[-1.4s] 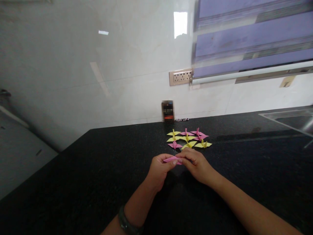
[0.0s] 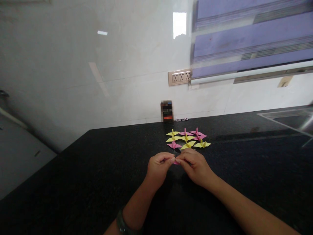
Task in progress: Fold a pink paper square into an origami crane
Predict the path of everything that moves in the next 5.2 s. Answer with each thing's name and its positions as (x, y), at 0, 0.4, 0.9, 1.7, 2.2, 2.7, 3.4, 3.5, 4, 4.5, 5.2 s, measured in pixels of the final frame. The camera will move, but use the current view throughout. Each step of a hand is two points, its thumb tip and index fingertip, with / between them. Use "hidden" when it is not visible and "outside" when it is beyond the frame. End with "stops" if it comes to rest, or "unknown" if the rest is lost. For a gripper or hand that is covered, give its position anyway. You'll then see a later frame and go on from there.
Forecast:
pink folded origami paper: (176, 161) (174, 156) (174, 155) (173, 155) (172, 155) (171, 155) (172, 155) stops
left hand: (174, 159)/(174, 155) (174, 158)/(174, 159) (174, 158)/(173, 158) (175, 159)/(176, 162) (174, 159)/(176, 163) (173, 157)/(174, 161) (172, 158)/(176, 159) (172, 158)/(176, 159) (173, 160)/(178, 161) stops
right hand: (180, 160)/(177, 162) (180, 157)/(176, 155) (180, 157)/(177, 157) (181, 158)/(178, 158) (180, 159)/(177, 159) stops

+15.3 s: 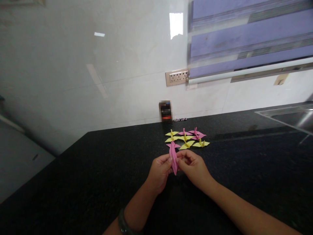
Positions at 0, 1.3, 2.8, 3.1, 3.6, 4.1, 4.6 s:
pink folded origami paper: (174, 159) (170, 156) (171, 156) (171, 156) stops
right hand: (177, 160)/(176, 157) (178, 163)/(173, 164) (178, 160)/(176, 165) (179, 160)/(176, 163) (177, 163)/(173, 163) (180, 160)/(176, 161) (180, 158)/(177, 159)

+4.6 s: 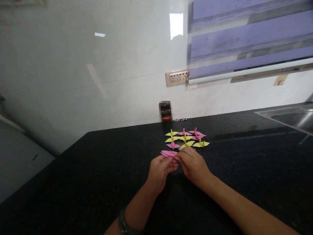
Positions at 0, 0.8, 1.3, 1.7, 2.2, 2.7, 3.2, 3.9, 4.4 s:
pink folded origami paper: (170, 154) (169, 154) (171, 155) (173, 158) (174, 161) stops
left hand: (172, 157)/(176, 157) (173, 158)/(175, 155) (174, 158)/(176, 158) (172, 158)/(176, 163) (173, 159)/(177, 164) (179, 163)/(179, 159) (175, 159)/(178, 165) (177, 161)/(178, 167) (176, 161)/(177, 168)

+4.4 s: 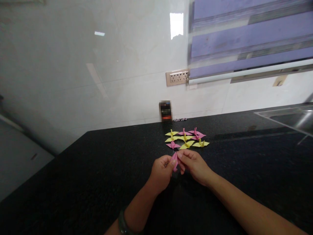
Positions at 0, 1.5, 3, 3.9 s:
right hand: (179, 155)/(177, 161) (178, 157)/(178, 161) (173, 164)/(175, 173) (177, 168)/(169, 168)

